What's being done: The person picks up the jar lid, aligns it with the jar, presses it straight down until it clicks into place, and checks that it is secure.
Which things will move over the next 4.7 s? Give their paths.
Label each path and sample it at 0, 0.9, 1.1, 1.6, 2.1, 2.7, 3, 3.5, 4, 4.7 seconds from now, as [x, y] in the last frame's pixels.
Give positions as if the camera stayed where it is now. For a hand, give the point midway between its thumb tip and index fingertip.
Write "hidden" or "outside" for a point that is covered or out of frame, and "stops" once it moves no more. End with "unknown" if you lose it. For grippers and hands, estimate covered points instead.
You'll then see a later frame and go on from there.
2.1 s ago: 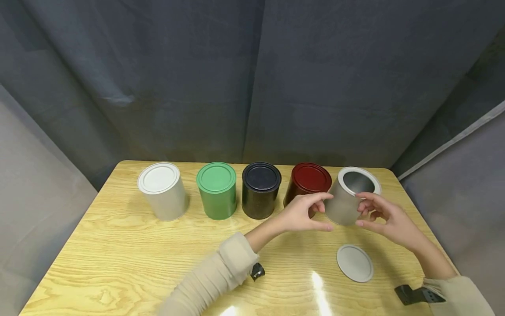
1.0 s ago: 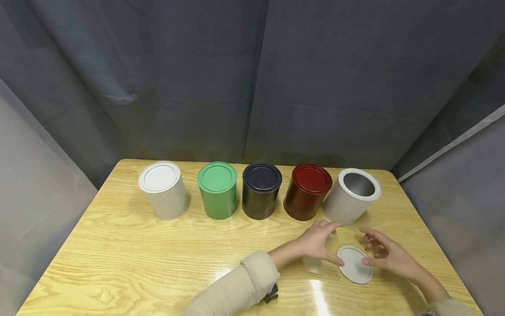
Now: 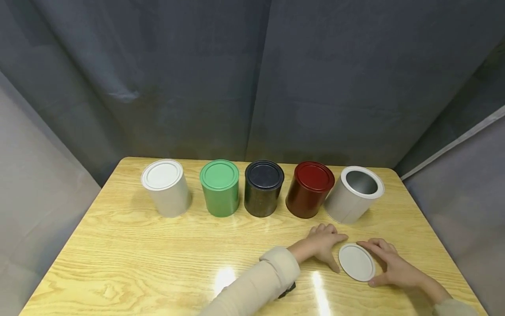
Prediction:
round light gray jar lid: [357, 262] [354, 261] [355, 261] [354, 260] [360, 258] [363, 250] [366, 248] [367, 243] [371, 235] [374, 222]
left hand: [349, 252] [350, 254] [350, 253] [350, 251] [353, 249] [355, 240] [356, 237] [357, 233] [357, 227] [362, 217]
right hand: [365, 260] [363, 260] [363, 259] [364, 258] [370, 255] [376, 248] [377, 246] [381, 241] [383, 234] [386, 222]

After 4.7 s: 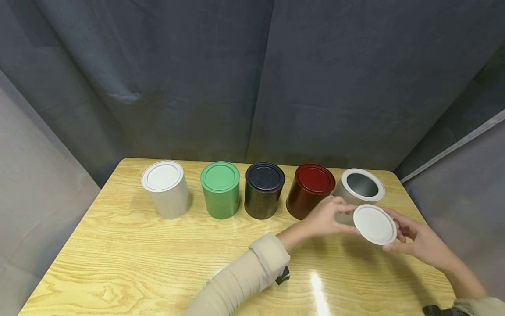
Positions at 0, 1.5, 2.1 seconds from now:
round light gray jar lid: [375, 225] [369, 184] [365, 181]
left hand: [363, 219] [362, 183] [358, 181]
right hand: [387, 225] [379, 187] [377, 183]

